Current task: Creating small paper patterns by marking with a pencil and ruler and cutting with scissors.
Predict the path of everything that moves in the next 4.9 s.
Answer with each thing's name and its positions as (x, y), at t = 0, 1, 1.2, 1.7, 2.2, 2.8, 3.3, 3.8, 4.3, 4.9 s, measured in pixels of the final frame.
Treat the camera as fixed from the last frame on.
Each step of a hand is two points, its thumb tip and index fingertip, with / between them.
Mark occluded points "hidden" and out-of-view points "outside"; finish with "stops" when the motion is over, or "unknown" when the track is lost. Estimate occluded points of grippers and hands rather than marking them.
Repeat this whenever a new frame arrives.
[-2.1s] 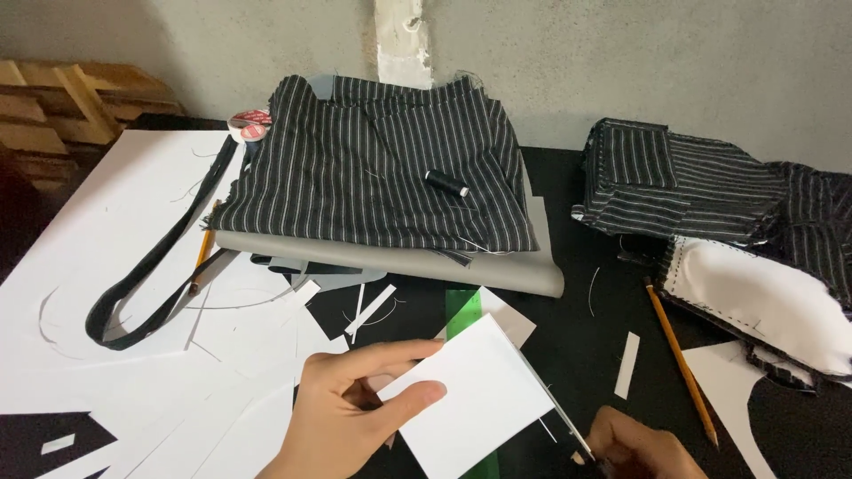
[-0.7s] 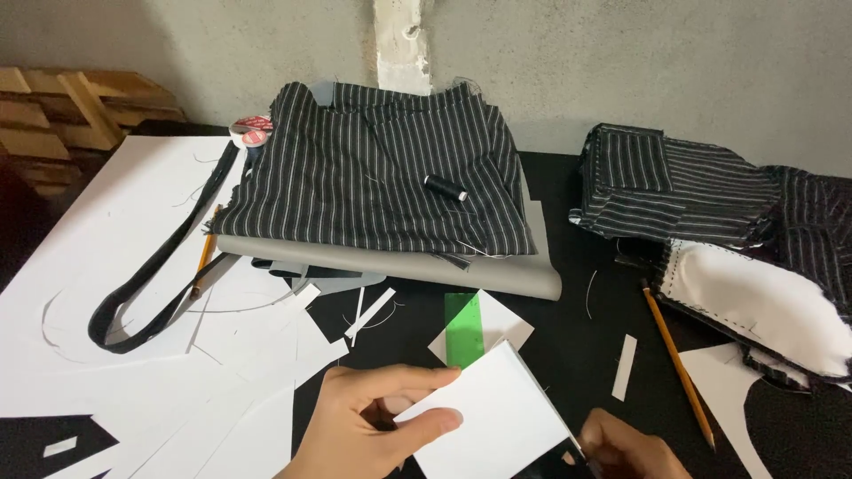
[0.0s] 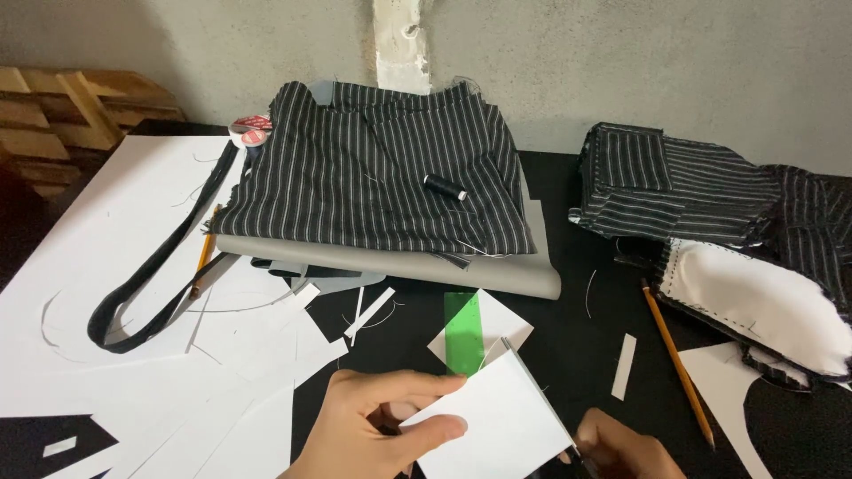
scissors with amber handles: (571, 440) (631, 384) (612, 378) (599, 379) (585, 388) (576, 386) (569, 394) (540, 411) (556, 404) (619, 365)
small white paper rectangle: (487, 426) (501, 372) (482, 352) (461, 419) (424, 319) (447, 317) (401, 321) (439, 337) (439, 337) (419, 420)
left hand: (463, 423)/(464, 382) (466, 407)/(457, 356) (449, 382)/(445, 360) (406, 367)/(423, 391) (427, 365)/(419, 335) (420, 359)/(424, 355) (432, 363)/(426, 351) (462, 391)/(419, 349) (458, 390)/(438, 351) (399, 360)/(428, 376)
right hand: (581, 459)/(585, 458) (574, 417)/(581, 391) (582, 413)/(582, 378) (610, 399)/(582, 373) (575, 431)/(562, 389) (571, 434)/(557, 388) (563, 437)/(554, 397) (537, 432)/(522, 422) (553, 420)/(541, 407) (648, 400)/(642, 351)

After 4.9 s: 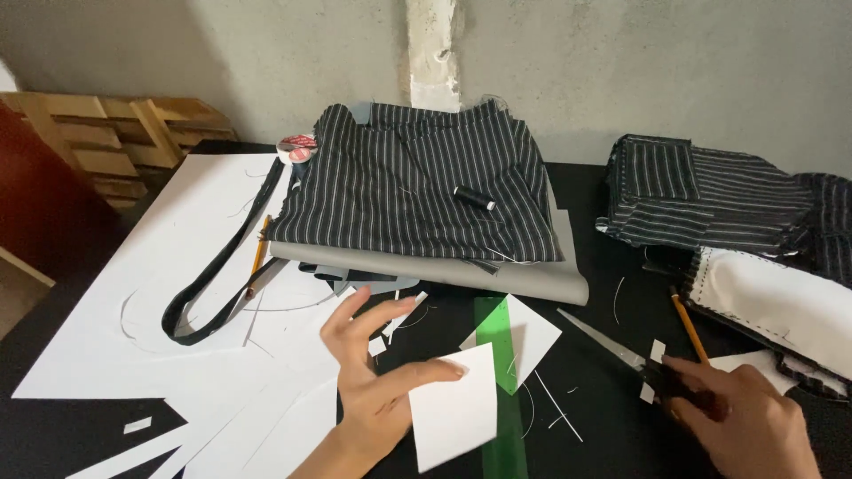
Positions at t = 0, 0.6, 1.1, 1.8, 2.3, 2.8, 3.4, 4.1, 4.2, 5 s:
scissors with amber handles: (647, 369) (779, 355) stops
small white paper rectangle: (454, 406) (513, 401) (565, 331) (581, 338) (592, 328) (585, 336) (604, 330) (545, 375) (545, 375) (555, 313)
small white paper rectangle: (514, 341) (514, 341) (514, 341) (534, 327) (469, 327) (465, 361) (542, 348) (571, 417) (571, 417) (543, 299)
green transparent ruler: (503, 402) (503, 402) (503, 402) (513, 426) (415, 359) (401, 364) stops
left hand: (435, 351)/(462, 366) (488, 365)/(474, 392) (487, 351)/(452, 299) (506, 405)/(488, 295) (465, 371)/(460, 301) (484, 363)/(476, 327) (501, 327)/(507, 298) (501, 339)/(503, 339) (495, 339)/(499, 340) (523, 311)/(523, 280)
right hand: (679, 407)/(672, 359) (579, 435)/(533, 419) (608, 335)/(598, 325) (626, 334)/(612, 320) (641, 331)/(631, 316) (634, 339)/(625, 326) (654, 330)/(651, 319) (554, 363)/(559, 292) (532, 389)/(576, 304) (557, 331)/(566, 291)

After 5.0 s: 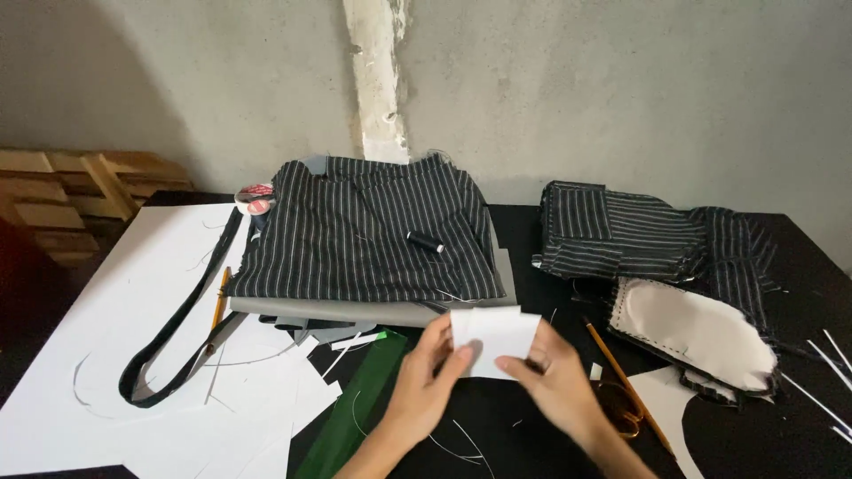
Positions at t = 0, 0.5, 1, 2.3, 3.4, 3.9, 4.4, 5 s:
small white paper rectangle: (495, 346) (491, 360) (485, 365) (516, 352) (551, 316) (543, 322) (538, 326) (547, 374)
small white paper rectangle: (485, 335) (487, 360) (484, 365) (464, 352) (453, 347) (455, 346) (452, 346) (462, 367)
left hand: (467, 348)/(468, 318) (469, 371)/(477, 350) (470, 378)/(459, 315) (460, 357)/(456, 333) (428, 340)/(442, 336) (414, 328)/(439, 324) (398, 325)/(431, 319) (457, 366)/(444, 325)
right hand: (499, 361)/(507, 323) (493, 372)/(489, 351) (496, 378)/(511, 319) (528, 350)/(523, 339) (575, 319)/(575, 322) (568, 324)/(574, 327) (563, 328)/(573, 327) (547, 348)/(535, 339)

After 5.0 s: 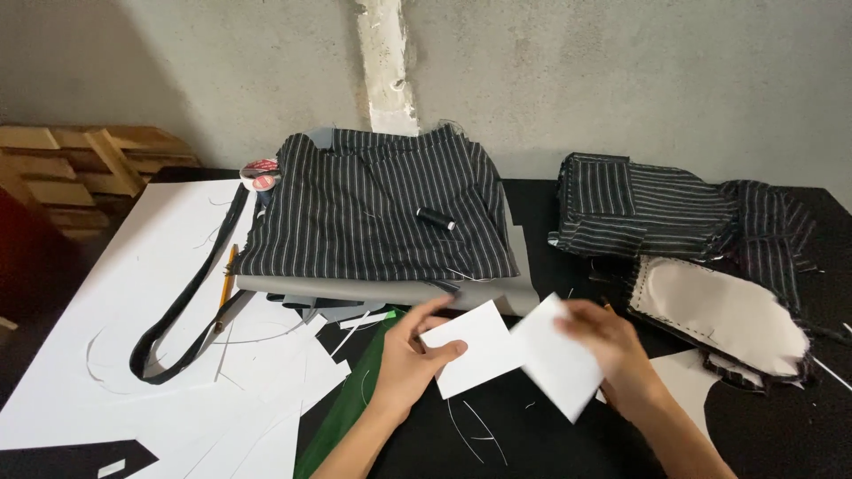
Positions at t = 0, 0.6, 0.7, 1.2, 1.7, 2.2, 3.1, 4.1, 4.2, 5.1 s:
scissors with amber handles: (599, 375) (599, 375) (594, 367) (600, 367) (537, 431) (533, 427) (530, 427) stops
small white paper rectangle: (559, 357) (506, 440) stops
small white paper rectangle: (470, 349) (461, 343) (459, 340) (442, 345) (430, 343) (443, 353) (444, 353) (442, 355) (442, 355) (448, 361)
left hand: (464, 347)/(451, 304) (450, 323)/(422, 312) (447, 320)/(424, 304) (441, 320)/(425, 290) (445, 323)/(433, 271) (459, 333)/(450, 287) stops
right hand: (559, 329)/(547, 320) (630, 378)/(624, 363) (640, 402)/(623, 377) (626, 428)/(584, 397) (536, 435)/(530, 448) (533, 459)/(545, 456) (532, 459)/(546, 459) (519, 464)/(543, 464) (519, 464)/(544, 464) outside/(550, 465)

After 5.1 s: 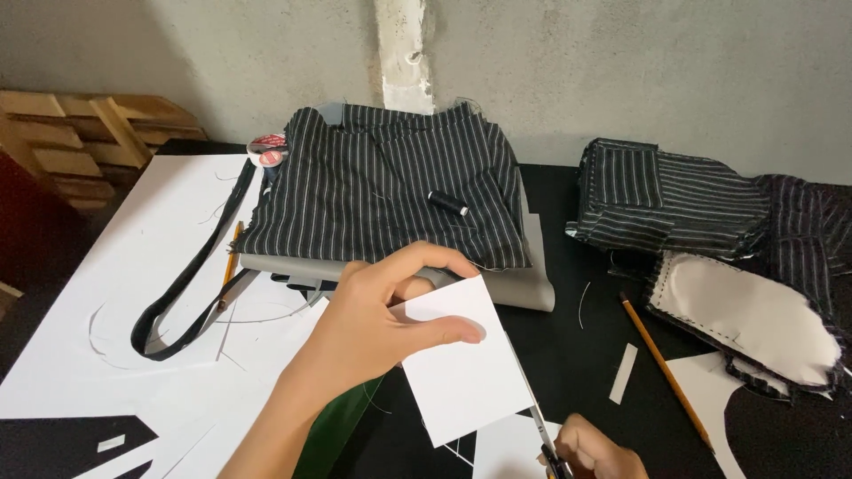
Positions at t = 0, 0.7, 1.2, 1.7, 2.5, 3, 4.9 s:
scissors with amber handles: (542, 428) (565, 405) (574, 407) (582, 404) (586, 402) (587, 402) (576, 405)
small white paper rectangle: (462, 361) (493, 317) (506, 324) (519, 343) (527, 361) (528, 361) (510, 334)
left hand: (475, 333)/(472, 282) (482, 298)/(456, 276) (494, 307)/(458, 291) (508, 324)/(513, 295) (517, 340)/(517, 315) (519, 341)/(519, 316) (502, 316)/(505, 289)
right hand: outside/(560, 466) (554, 446)/(534, 424) (546, 448)/(545, 425) (560, 445)/(555, 426) (563, 438)/(565, 428) (556, 445)/(568, 436) (551, 446)/(553, 434)

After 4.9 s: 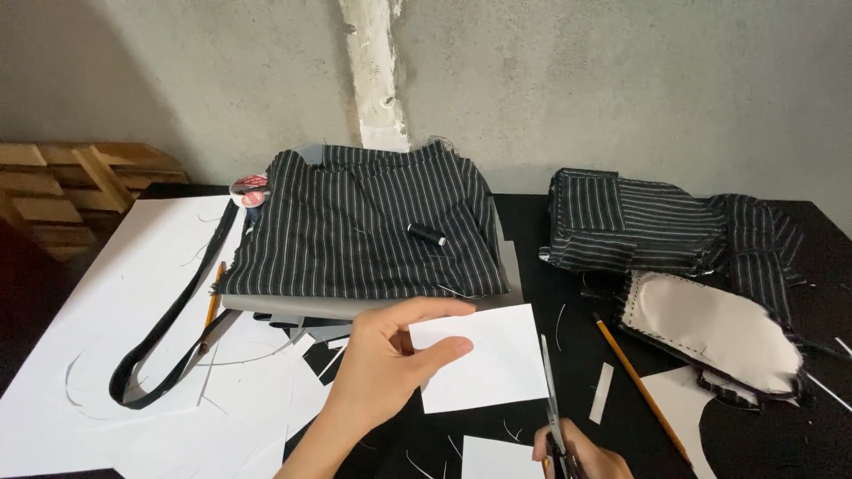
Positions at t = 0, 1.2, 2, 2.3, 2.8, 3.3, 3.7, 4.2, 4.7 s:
small white paper rectangle: (479, 359) (478, 356) (477, 357) (477, 357) (478, 360) (477, 359) (477, 360) (487, 376) (487, 378)
left hand: (470, 342)/(473, 315) (467, 340)/(470, 313) (467, 341)/(470, 313) (468, 341)/(470, 313) (468, 342)/(471, 316) (468, 342)/(471, 314) (468, 343)/(470, 315) (478, 356)/(485, 329) (480, 361)/(486, 333)
right hand: (534, 469)/(536, 457) (527, 474)/(534, 456) (526, 476)/(533, 456) (525, 466)/(532, 456) (537, 470)/(532, 455) (536, 473)/(537, 457) outside/(539, 454) (534, 452)/(543, 456) (532, 449)/(545, 454)

